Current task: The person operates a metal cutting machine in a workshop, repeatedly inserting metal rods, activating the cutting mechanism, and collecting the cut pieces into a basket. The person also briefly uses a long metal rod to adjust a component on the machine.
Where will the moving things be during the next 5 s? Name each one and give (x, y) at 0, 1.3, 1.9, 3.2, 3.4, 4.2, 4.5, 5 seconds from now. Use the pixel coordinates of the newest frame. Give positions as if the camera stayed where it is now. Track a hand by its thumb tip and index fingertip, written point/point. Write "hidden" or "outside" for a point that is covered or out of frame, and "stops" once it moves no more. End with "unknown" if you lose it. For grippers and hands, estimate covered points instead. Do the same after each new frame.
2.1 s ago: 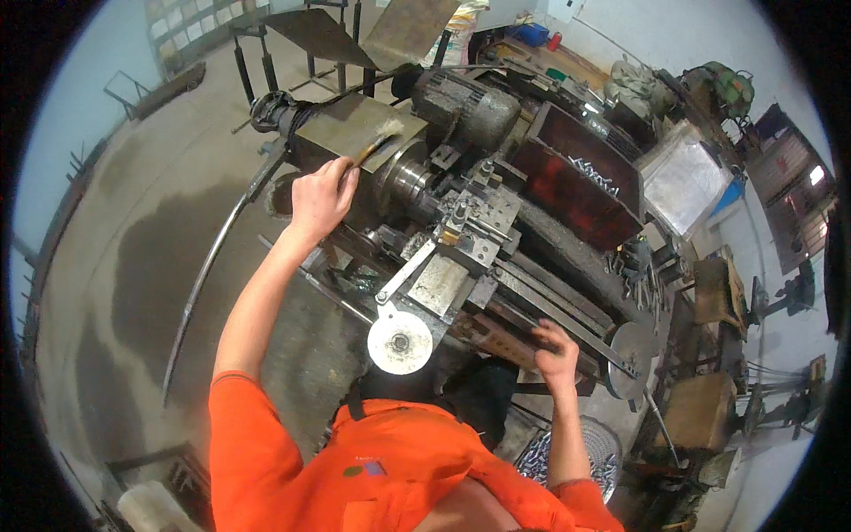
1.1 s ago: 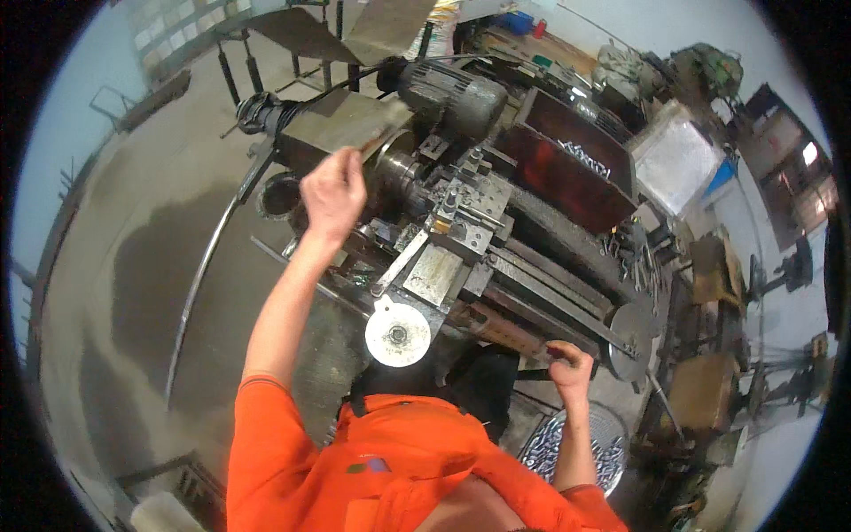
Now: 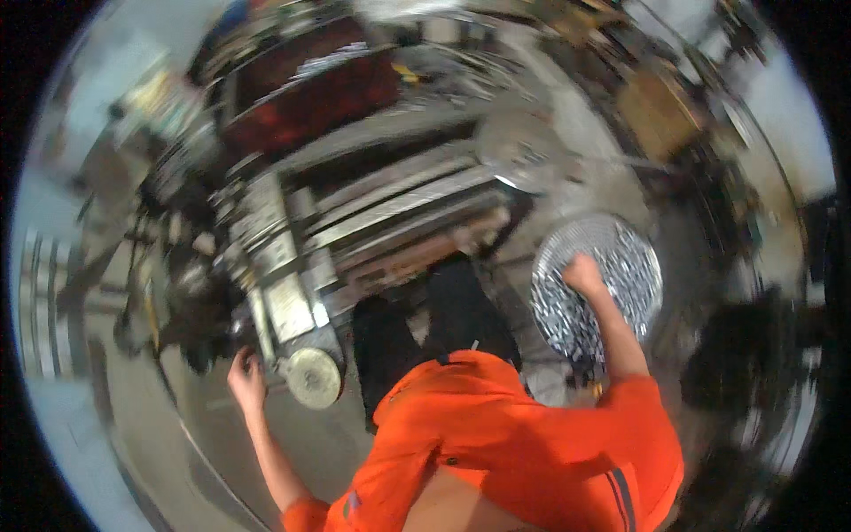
long steel chuck lever: (193, 446) (193, 446) (193, 446) (200, 455) (194, 454) (171, 435) (175, 451) (175, 451)
short steel workpiece: hidden (274, 326) (210, 276) (228, 266) (226, 264) stops
left hand: (252, 358)/(247, 349) (279, 328)/(273, 318) (200, 412)/(192, 397) (221, 482)/(216, 481) (216, 488)/(210, 485) (188, 469)/(178, 461) (243, 387)/(236, 387) (243, 390)/(233, 386)
right hand: (568, 270)/(573, 269) (323, 336)/(291, 333) (239, 280)/(227, 278) (230, 257)/(232, 248) (227, 263)/(233, 251) (225, 258)/(226, 250) (339, 241)/(313, 226) (572, 181)/(564, 163)

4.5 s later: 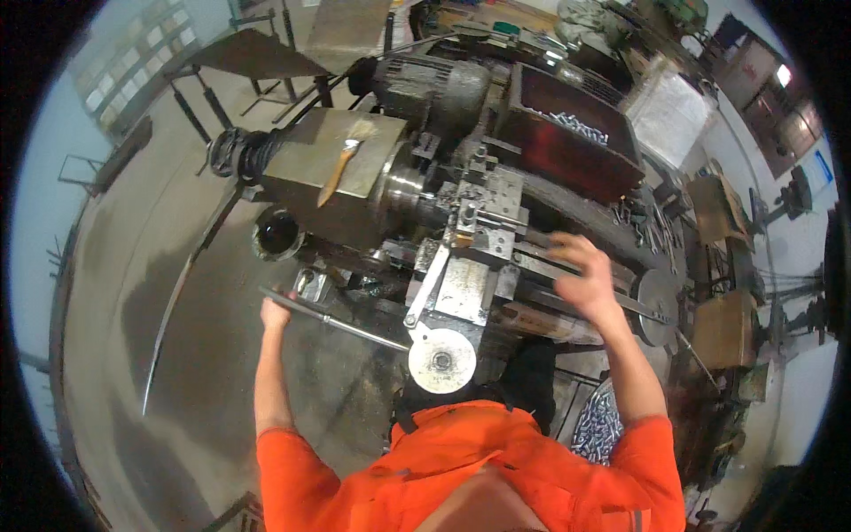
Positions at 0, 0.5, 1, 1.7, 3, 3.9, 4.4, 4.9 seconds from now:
steel feed lever with white disc: (330, 321) (330, 321) (332, 326) (343, 326) (322, 321) (338, 419) (336, 412) (337, 410)
steel feed lever with gray disc: (699, 362) (702, 359) (686, 367) (659, 407) (659, 378) (674, 376) (663, 398) (684, 359)
lathe tool slide: (488, 213) (488, 213) (481, 209) (491, 213) (472, 205) (469, 239) (447, 236) (464, 237)
left hand: (285, 295)/(275, 289) (282, 298)/(274, 285) (264, 283)/(267, 295) (280, 287)/(278, 287) (259, 287)/(250, 295) (284, 428)/(287, 437) (282, 420)/(285, 430) (279, 416)/(284, 425)
right hand: (560, 280)/(552, 253) (664, 345)/(666, 329) (677, 368)/(685, 363) (650, 444)/(652, 449) (652, 384)/(668, 376) (675, 399)/(679, 402) (655, 421)/(658, 429) (690, 372)/(694, 373)

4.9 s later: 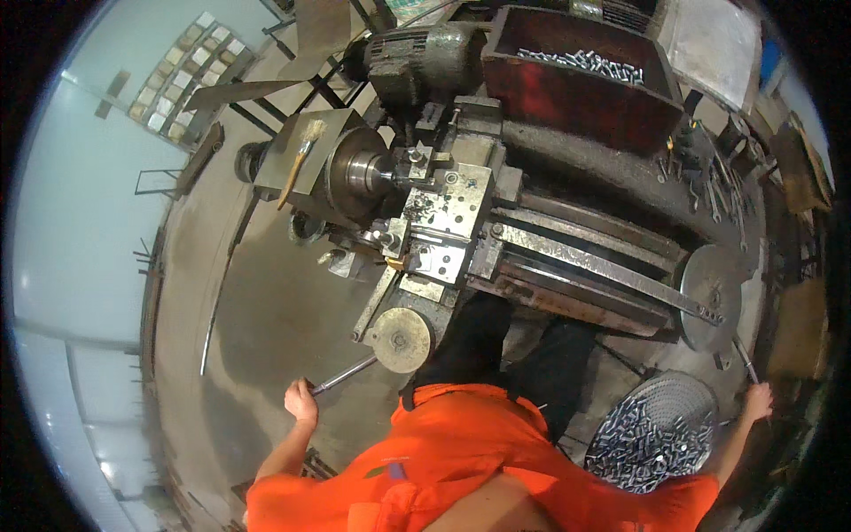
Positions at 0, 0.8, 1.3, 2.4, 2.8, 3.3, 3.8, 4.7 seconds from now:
long steel chuck lever: (223, 277) (223, 277) (223, 277) (242, 285) (256, 283) (258, 298) (242, 314) (242, 314)
steel feed lever with white disc: (342, 376) (325, 302) stops
steel feed lever with gray disc: (751, 372) (748, 387) (733, 422) stops
lathe tool slide: (445, 215) (456, 183) stops
short steel workpiece: (386, 176) (386, 176) (386, 176) hidden hidden (402, 158) hidden hidden
left hand: (301, 376)/(309, 384) (282, 274)/(283, 274) (353, 255)/(345, 256) (239, 313)/(232, 317) (258, 327)/(251, 332) (268, 336)/(258, 337) (327, 283)/(325, 270) (367, 274)/(368, 266)
right hand: (757, 389)/(761, 392) (735, 393)/(758, 383) (698, 415)/(707, 410) (383, 200)/(390, 182) (389, 198)/(396, 182) (410, 174)/(423, 160) (641, 170)/(642, 127) (664, 408)/(669, 409)

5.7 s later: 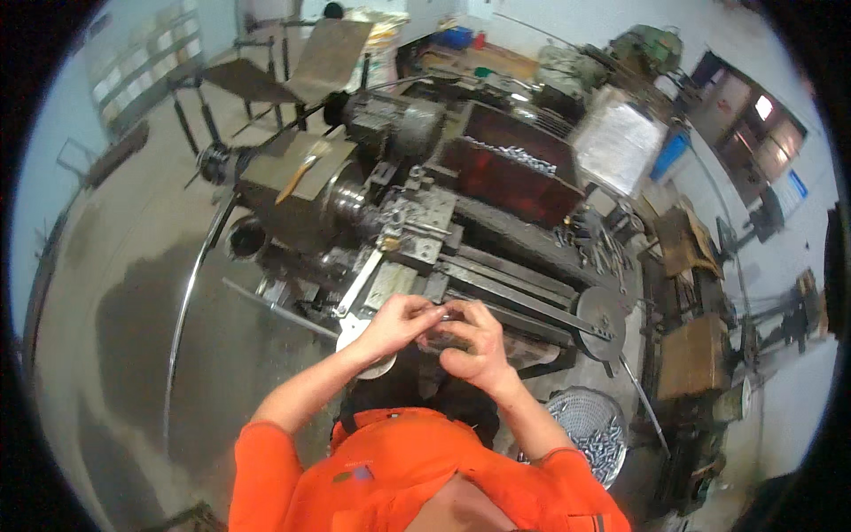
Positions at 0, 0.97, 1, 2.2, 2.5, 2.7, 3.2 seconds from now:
long steel chuck lever: (185, 306) (186, 303) (187, 304) (152, 272) (164, 254) (149, 285) (149, 285)
short steel workpiece: (444, 315) (374, 214) (374, 214) (386, 213) (381, 211) (368, 211) (368, 211)
left hand: (443, 310)/(438, 326) (176, 346)/(168, 329) (181, 348)/(173, 332) (133, 306)/(128, 301) (151, 285)/(147, 274) (237, 300)/(230, 296) (247, 309)/(240, 303)
right hand: (450, 349)/(440, 329) (381, 220)/(378, 213) (380, 220)/(378, 214) (384, 218)/(385, 212) (385, 219)/(378, 205) (450, 253)/(440, 228) (608, 367)/(617, 351)

